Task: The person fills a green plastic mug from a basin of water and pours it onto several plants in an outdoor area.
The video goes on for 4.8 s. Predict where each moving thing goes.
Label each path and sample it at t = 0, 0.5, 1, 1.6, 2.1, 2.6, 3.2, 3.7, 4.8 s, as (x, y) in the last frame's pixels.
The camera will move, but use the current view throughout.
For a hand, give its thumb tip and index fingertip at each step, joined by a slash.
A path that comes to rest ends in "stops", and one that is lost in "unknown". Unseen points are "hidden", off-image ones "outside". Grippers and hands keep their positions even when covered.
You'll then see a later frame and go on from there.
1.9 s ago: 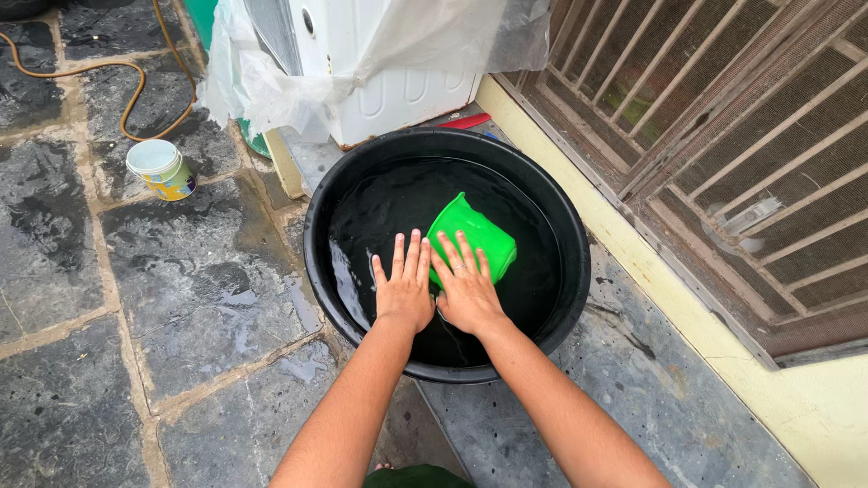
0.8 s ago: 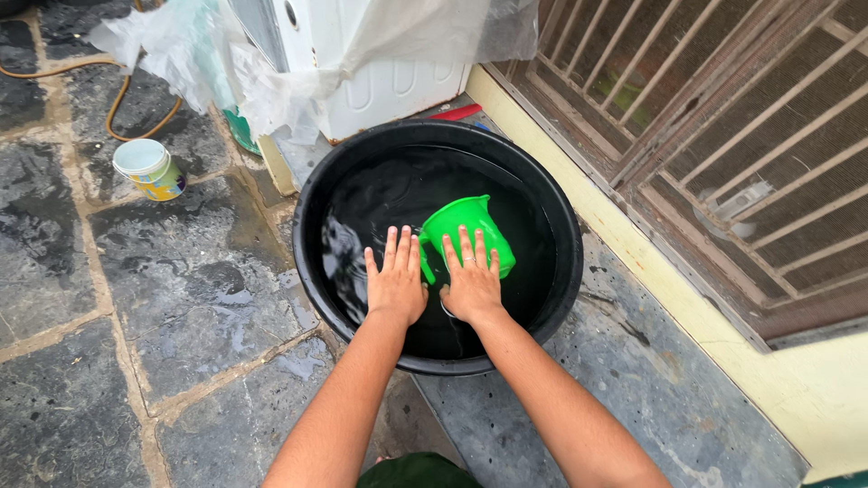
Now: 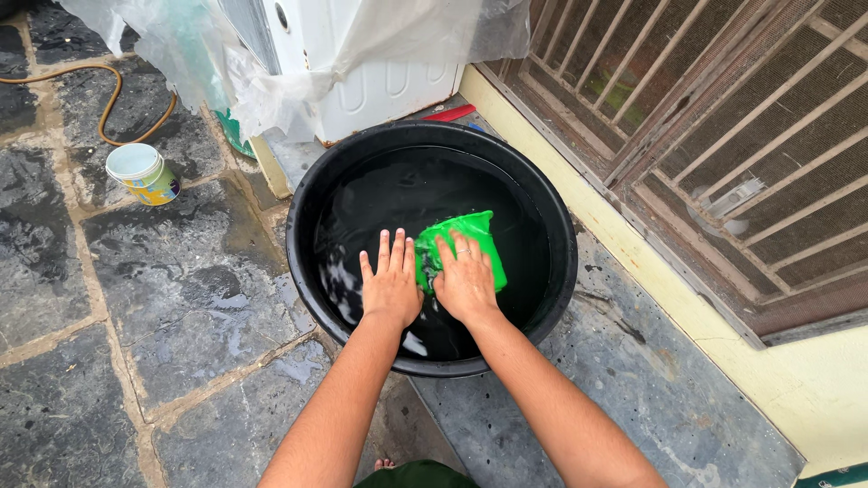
green plastic mug: (462, 253) (464, 263) (457, 273) (453, 284) (440, 288) (437, 258) (418, 229) (437, 239) (449, 237)
left hand: (418, 289)/(407, 238) (418, 297)/(409, 254) (419, 297)/(408, 250) (414, 302)/(405, 261) (416, 271)/(392, 243) (384, 231)/(378, 215) (423, 277)/(423, 224) (410, 298)/(414, 246) (425, 276)/(418, 271)
right hand: (442, 276)/(439, 236) (444, 282)/(446, 265) (444, 259)/(461, 218) (470, 272)/(474, 219) (448, 243)/(451, 253) (488, 219)/(478, 224) (437, 240)/(427, 248) (421, 298)/(429, 270) (425, 297)/(429, 283)

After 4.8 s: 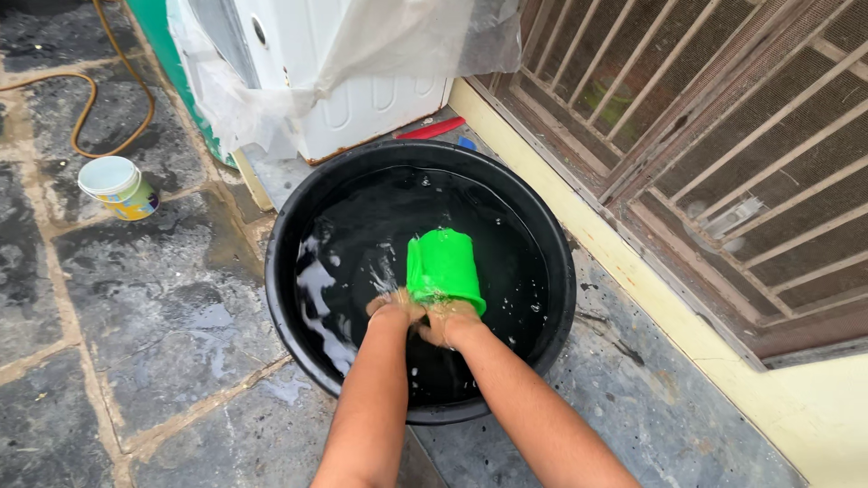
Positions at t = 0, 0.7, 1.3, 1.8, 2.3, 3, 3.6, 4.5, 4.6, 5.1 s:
green plastic mug: (445, 270) (454, 252) (375, 235) (402, 246) (419, 255) (410, 288) (408, 280) (387, 295) (395, 294) (406, 263)
left hand: (420, 306)/(412, 299) (441, 274)/(440, 268) (400, 252)/(397, 260) (406, 258)/(396, 258) (392, 236)/(361, 223) (378, 236)/(359, 226) (353, 239)/(339, 244) (400, 271)/(388, 243) (408, 273)/(396, 246) (355, 262)/(342, 251)
right hand: (419, 330)/(424, 314) (420, 310)/(430, 302) (440, 279)/(447, 275) (453, 257)/(445, 264) (459, 257)/(454, 245) (463, 248)/(448, 254) (473, 243)/(449, 248) (435, 288)/(427, 287) (438, 284)/(430, 283) (485, 221)/(468, 216)

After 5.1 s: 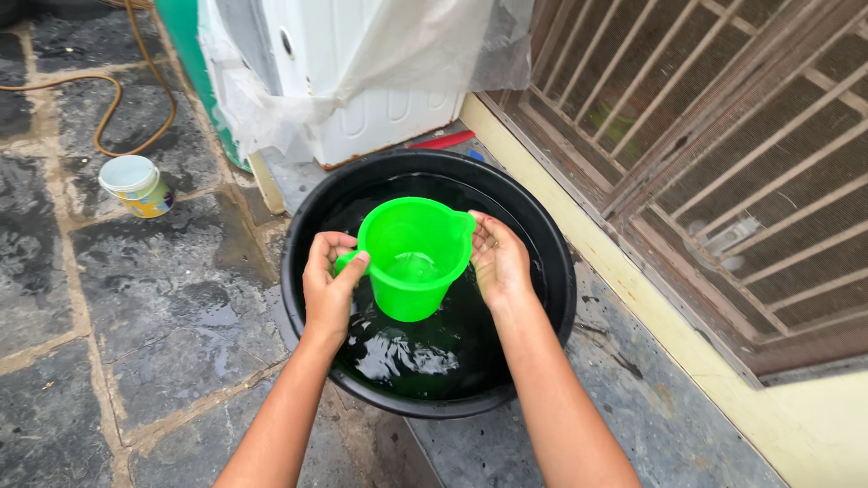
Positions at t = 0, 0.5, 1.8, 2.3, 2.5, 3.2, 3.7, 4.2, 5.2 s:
green plastic mug: (412, 256) (258, 253) outside outside outside outside outside outside outside
left hand: (364, 252)/(352, 241) (167, 258)/(143, 258) outside unknown
right hand: (489, 219)/(472, 214) (355, 181)/(333, 178) outside outside outside outside outside outside outside

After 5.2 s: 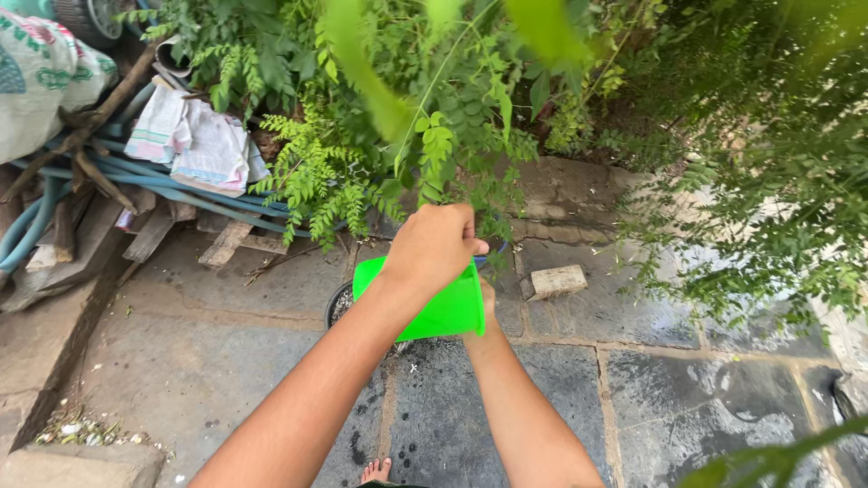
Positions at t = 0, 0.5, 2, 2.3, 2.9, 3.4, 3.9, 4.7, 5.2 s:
green plastic mug: (420, 298) (410, 287) (446, 258) (488, 279) (531, 286) (537, 271) (550, 237) (511, 241) (504, 203)
left hand: (485, 249)/(462, 242) (456, 239)/(432, 235) (484, 242)/(460, 214) (520, 254)/(511, 226) (568, 249)/(550, 227) (578, 230)/(564, 209) (607, 205)/(595, 179) (565, 225)/(560, 196) (554, 178)/(545, 164)
right hand: (470, 277)/(452, 262) (458, 265)/(445, 262) (491, 243)/(478, 231) (526, 256)/(517, 247) (527, 254)/(520, 246) (526, 231)/(507, 223) (539, 198)/(518, 190) (527, 220)/(506, 214) (520, 193)/(507, 185)

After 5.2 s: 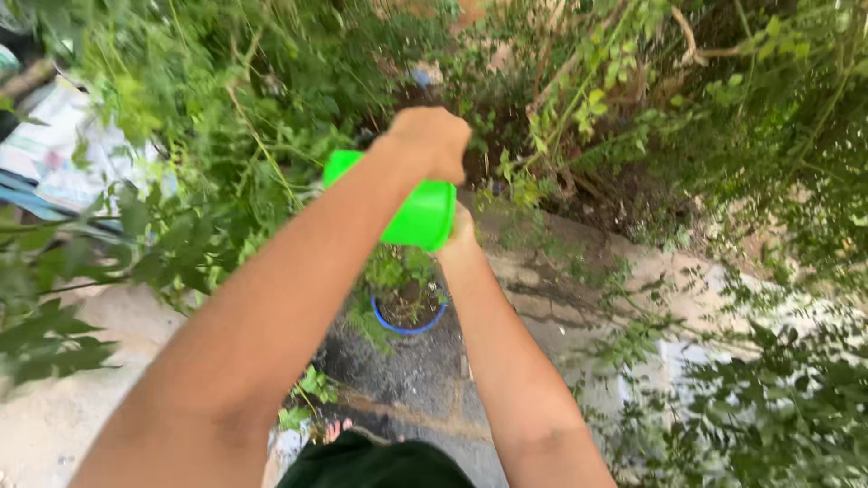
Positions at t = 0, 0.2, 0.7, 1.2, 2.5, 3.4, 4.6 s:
green plastic mug: (393, 201) (391, 200) (402, 220) (402, 220) outside hidden hidden
left hand: (447, 179)/(444, 163) (440, 175)/(438, 161) (431, 187)/(426, 165) (424, 179)/(412, 160) outside unknown
right hand: (444, 193)/(429, 184) (444, 193)/(427, 185) (476, 206)/(456, 199) (506, 227)/(490, 214) outside unknown

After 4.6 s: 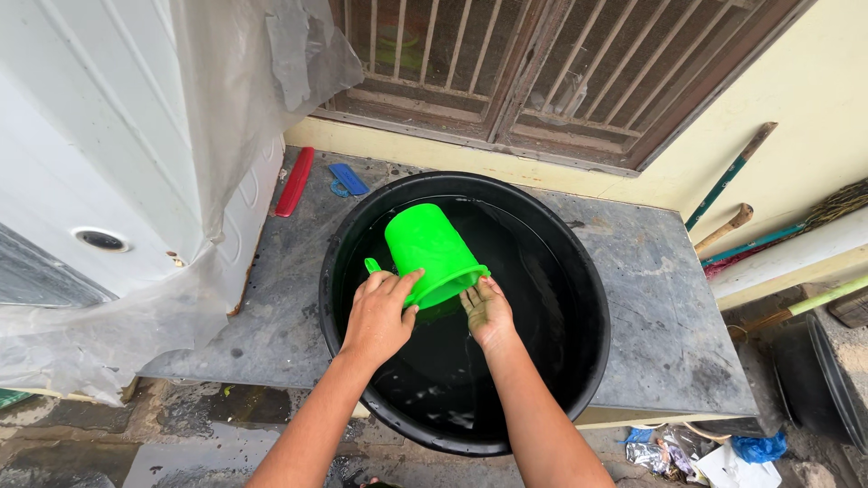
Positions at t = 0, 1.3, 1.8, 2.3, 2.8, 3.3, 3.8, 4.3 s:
green plastic mug: (433, 255) (427, 273) (363, 311) outside outside hidden hidden hidden
left hand: (412, 310)/(419, 272) (394, 274)/(380, 257) (303, 329)/(290, 311) outside unknown
right hand: (483, 277)/(480, 273) (484, 248)/(472, 237) (441, 242)/(406, 236) (131, 476)/outside outside unknown

